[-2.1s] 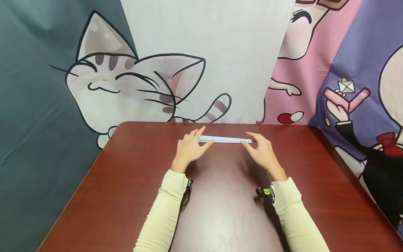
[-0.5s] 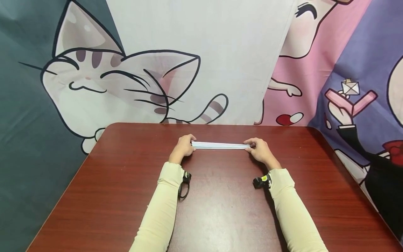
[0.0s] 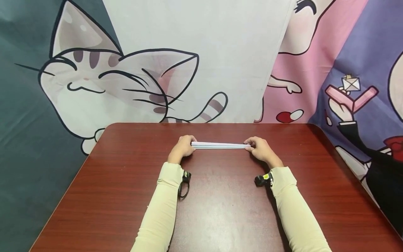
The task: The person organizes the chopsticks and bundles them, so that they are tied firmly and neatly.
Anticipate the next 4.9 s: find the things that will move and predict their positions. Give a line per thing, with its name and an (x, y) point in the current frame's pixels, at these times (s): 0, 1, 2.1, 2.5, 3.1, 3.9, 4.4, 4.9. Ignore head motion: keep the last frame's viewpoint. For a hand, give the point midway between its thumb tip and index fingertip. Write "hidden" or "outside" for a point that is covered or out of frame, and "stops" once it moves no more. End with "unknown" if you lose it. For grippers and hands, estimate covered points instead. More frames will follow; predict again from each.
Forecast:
bundle of pastel chopsticks: (221, 146) (221, 146) (222, 142) (222, 141) (224, 139) (230, 134) (231, 134) (236, 131)
left hand: (195, 146) (195, 148) (198, 144) (197, 142) (197, 139) (198, 133) (198, 133) (203, 127)
right hand: (246, 147) (247, 148) (248, 143) (248, 142) (247, 140) (238, 132) (240, 134) (246, 132)

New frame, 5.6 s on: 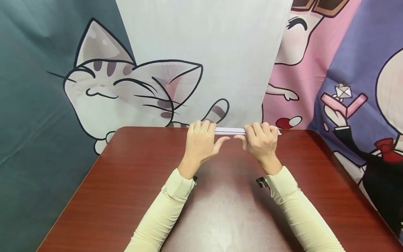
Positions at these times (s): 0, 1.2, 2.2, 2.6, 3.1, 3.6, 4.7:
bundle of pastel chopsticks: (234, 131) (230, 127) (227, 130) stops
left hand: (220, 132) (216, 130) (208, 132) (214, 132) stops
right hand: (243, 132) (239, 128) (235, 130) (236, 130) (235, 127) (238, 132) (252, 117)

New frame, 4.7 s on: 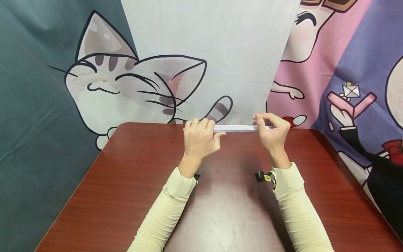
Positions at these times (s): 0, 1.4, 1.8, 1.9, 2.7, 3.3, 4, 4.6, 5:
bundle of pastel chopsticks: (229, 128) (226, 128) (223, 124) (222, 122) (223, 118) (226, 125) (223, 123) (224, 123) (224, 126)
yellow rubber band: hidden (280, 179) (280, 179) (280, 179) (291, 145) (263, 126) (255, 134) (269, 121) (266, 123)
left hand: (216, 130) (211, 129) (209, 125) (208, 123) (207, 120) (211, 126) (210, 126) (210, 125) (214, 128)
right hand: (257, 116) (273, 113) (282, 176) (284, 178) (289, 140) (258, 125) (251, 135) (265, 113) (256, 117)

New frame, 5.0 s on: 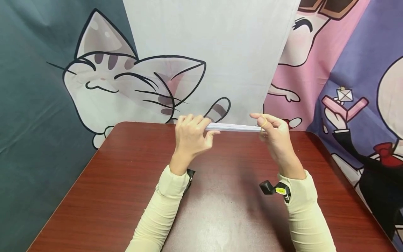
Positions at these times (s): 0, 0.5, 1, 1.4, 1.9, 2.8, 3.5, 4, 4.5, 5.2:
bundle of pastel chopsticks: (223, 127) (223, 130) (224, 128) (222, 122) (223, 124) (223, 127) (225, 126) (230, 126) (227, 125) (232, 128)
yellow rubber band: (264, 125) (261, 127) (256, 125) (252, 136) (270, 127) (259, 129) (258, 128) (260, 129) (255, 126) (248, 129)
left hand: (213, 128) (214, 130) (212, 129) (207, 125) (209, 125) (210, 126) (211, 125) (211, 123) (205, 123) (210, 126)
right hand: (255, 118) (252, 124) (250, 124) (244, 136) (268, 117) (265, 128) (261, 131) (255, 130) (259, 128) (245, 130)

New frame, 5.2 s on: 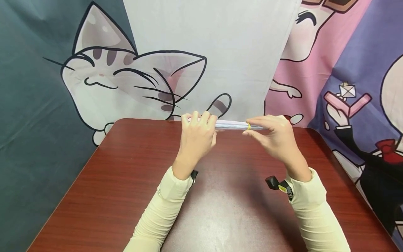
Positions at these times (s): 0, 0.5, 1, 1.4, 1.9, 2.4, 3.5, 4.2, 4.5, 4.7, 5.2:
bundle of pastel chopsticks: (233, 125) (237, 126) (234, 123) (236, 123) (239, 125) (240, 125) (241, 126) (238, 128) (235, 125) (232, 123) hidden
yellow rubber band: (249, 126) (246, 125) (242, 123) (239, 123) (243, 125) hidden (245, 126) (239, 128) (235, 125) (232, 123) hidden
left hand: (211, 123) (214, 124) (214, 121) (215, 120) (227, 123) (229, 124) (219, 128) (218, 129) (216, 125) (214, 122) unknown
right hand: (247, 128) (241, 127) (238, 126) (240, 124) (240, 125) (236, 127) (267, 129) (262, 130) (257, 127) (251, 122) unknown

